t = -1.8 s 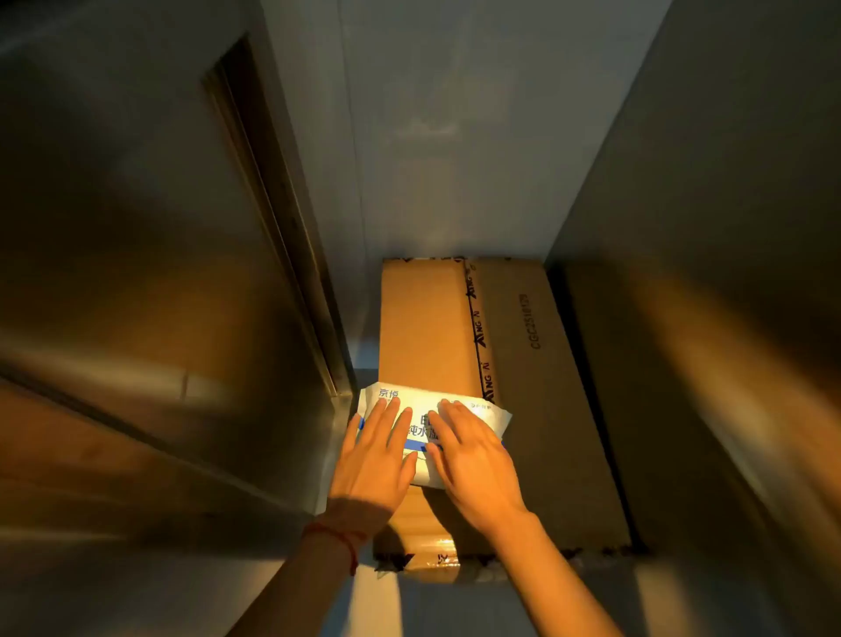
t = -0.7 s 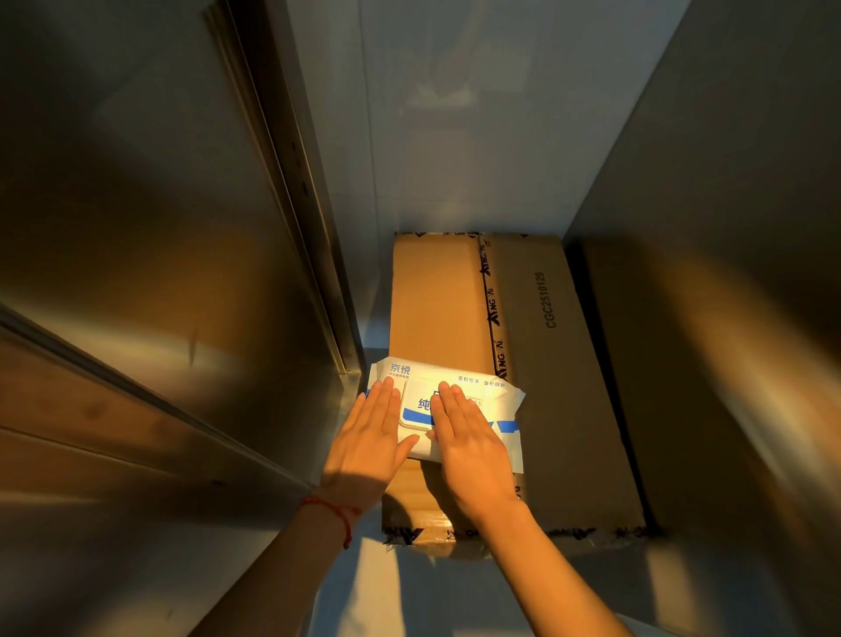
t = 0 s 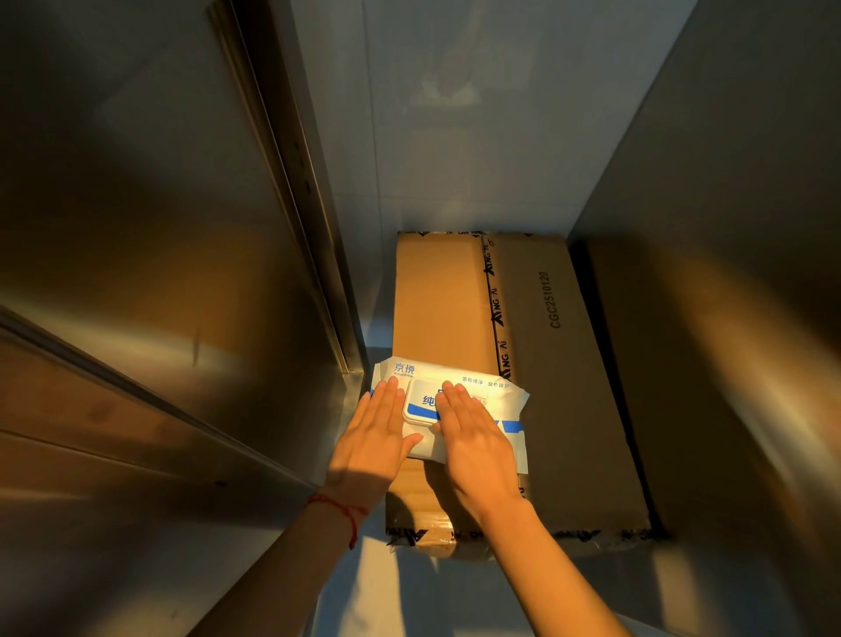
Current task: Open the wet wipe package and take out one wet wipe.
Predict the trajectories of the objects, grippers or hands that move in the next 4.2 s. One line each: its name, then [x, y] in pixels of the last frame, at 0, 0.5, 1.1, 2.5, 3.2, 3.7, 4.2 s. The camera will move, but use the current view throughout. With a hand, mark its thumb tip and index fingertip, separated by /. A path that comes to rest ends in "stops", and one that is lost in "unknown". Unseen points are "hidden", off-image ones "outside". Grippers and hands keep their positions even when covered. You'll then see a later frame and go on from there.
left hand: [418, 425]/[398, 371] [419, 424]/[400, 371] [419, 428]/[400, 372] [412, 461]/[393, 403] [421, 449]/[396, 405] [424, 432]/[398, 397] [434, 431]/[420, 357]
right hand: [434, 430]/[436, 377] [433, 428]/[436, 376] [448, 477]/[450, 414] [422, 373]/[455, 318] [420, 401]/[443, 349] [422, 399]/[442, 354] [437, 399]/[444, 358]

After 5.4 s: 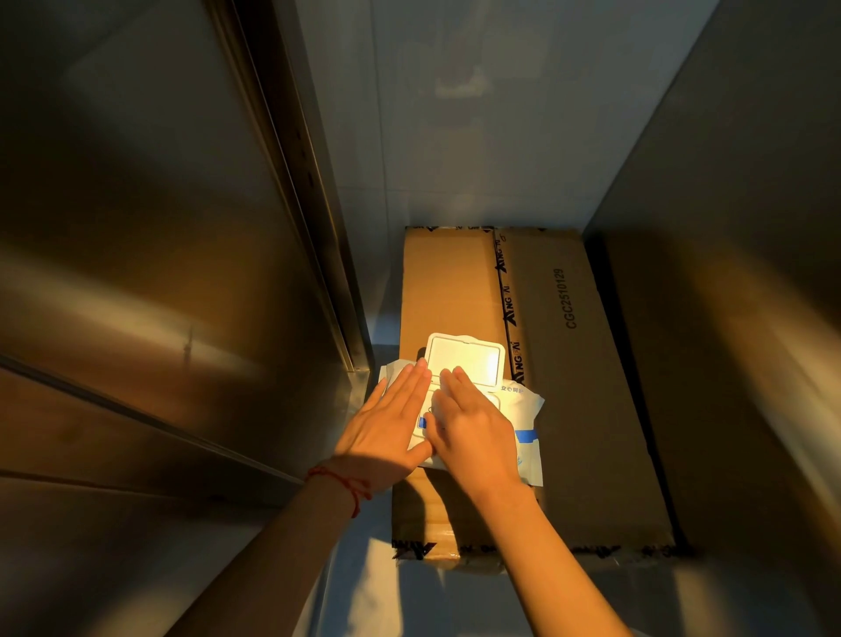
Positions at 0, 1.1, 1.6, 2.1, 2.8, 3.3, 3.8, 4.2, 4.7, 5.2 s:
right hand: [425, 405]/[431, 373] [427, 424]/[418, 379] [433, 453]/[434, 420] [442, 455]/[442, 405] [451, 472]/[456, 418] [463, 453]/[470, 429] [451, 451]/[470, 411] [467, 470]/[468, 430] [492, 471]/[491, 435] [514, 452]/[513, 433]

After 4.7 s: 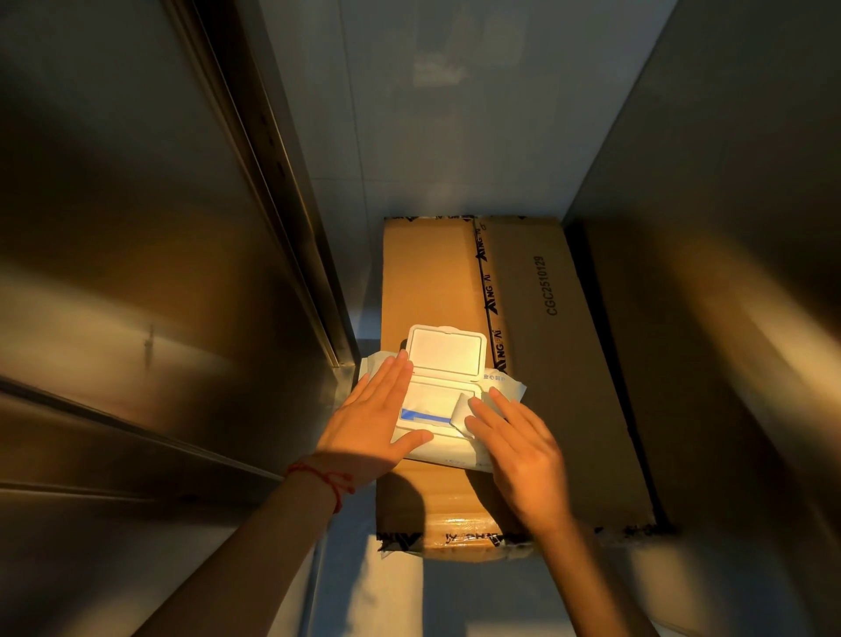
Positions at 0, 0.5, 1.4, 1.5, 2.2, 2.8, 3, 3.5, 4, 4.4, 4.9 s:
right hand: [475, 459]/[473, 423] [496, 438]/[495, 420] [525, 441]/[501, 416] [534, 440]/[502, 416] [519, 447]/[506, 423] [493, 425]/[489, 412] [484, 433]/[480, 403] [451, 420]/[440, 394] [418, 452]/[403, 396] [445, 472]/[434, 411] [437, 425]/[422, 377]

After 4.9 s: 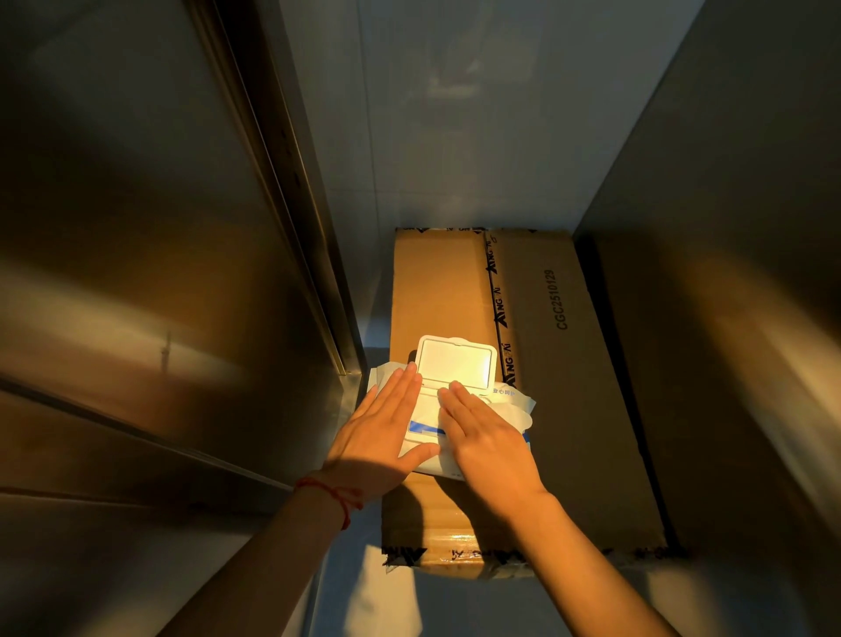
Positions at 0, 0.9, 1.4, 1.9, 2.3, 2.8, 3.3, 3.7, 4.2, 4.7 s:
right hand: [445, 439]/[430, 390] [446, 453]/[445, 414] [466, 501]/[459, 443] [456, 497]/[463, 446] [444, 427]/[440, 385] [443, 429]/[436, 382] [458, 478]/[463, 417] [455, 474]/[463, 424] [439, 462]/[457, 422] [441, 463]/[458, 425]

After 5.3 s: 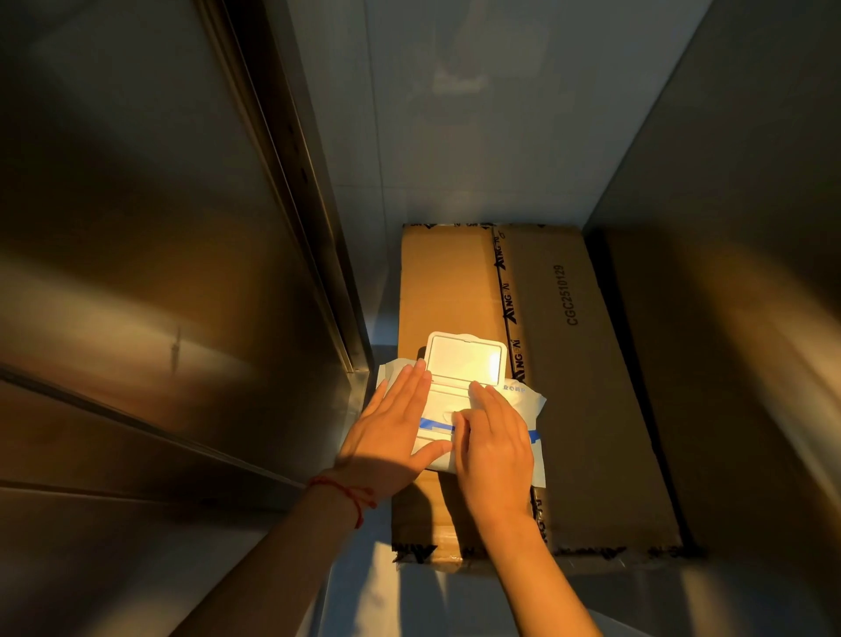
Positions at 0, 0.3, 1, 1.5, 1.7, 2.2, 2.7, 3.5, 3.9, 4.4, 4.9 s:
right hand: [448, 436]/[467, 417] [447, 452]/[470, 424] [455, 454]/[468, 414] [449, 458]/[462, 419] [453, 454]/[466, 414] [447, 457]/[464, 421] [448, 446]/[460, 417] [446, 454]/[462, 434] [449, 452]/[461, 433] [436, 454]/[455, 438] [446, 465]/[456, 440]

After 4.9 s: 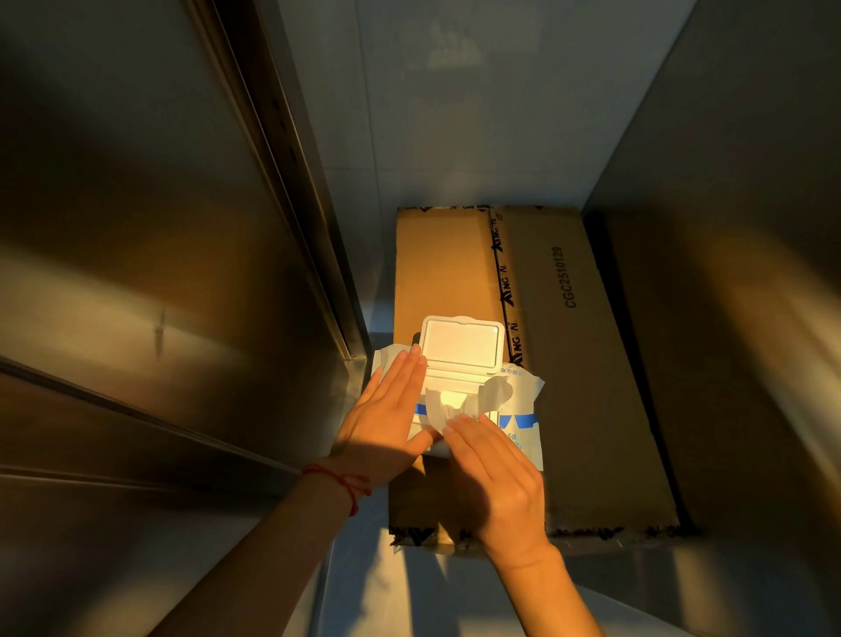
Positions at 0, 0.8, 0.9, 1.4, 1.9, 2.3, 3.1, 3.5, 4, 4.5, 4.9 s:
white wet wipe: [453, 412] [452, 414] [452, 415] [459, 415] [472, 412] [472, 414] [479, 418] [482, 427] [490, 449] [543, 485] [696, 489]
left hand: [439, 418]/[423, 347] [437, 416]/[420, 351] [438, 417]/[420, 351] [446, 419]/[419, 348] [452, 420]/[424, 345] [452, 418]/[423, 344] [448, 415]/[419, 343] [454, 415]/[424, 340] [458, 424]/[436, 343] [498, 434]/[464, 325] [603, 459]/[566, 306]
right hand: [442, 449]/[452, 424] [449, 442]/[458, 422] [451, 446]/[458, 424] [466, 441]/[464, 421] [483, 436]/[478, 418] [486, 436]/[482, 414] [504, 433]/[498, 407] [515, 431]/[508, 399] [539, 428]/[528, 386] [585, 426]/[598, 374] [775, 446]/[778, 381]

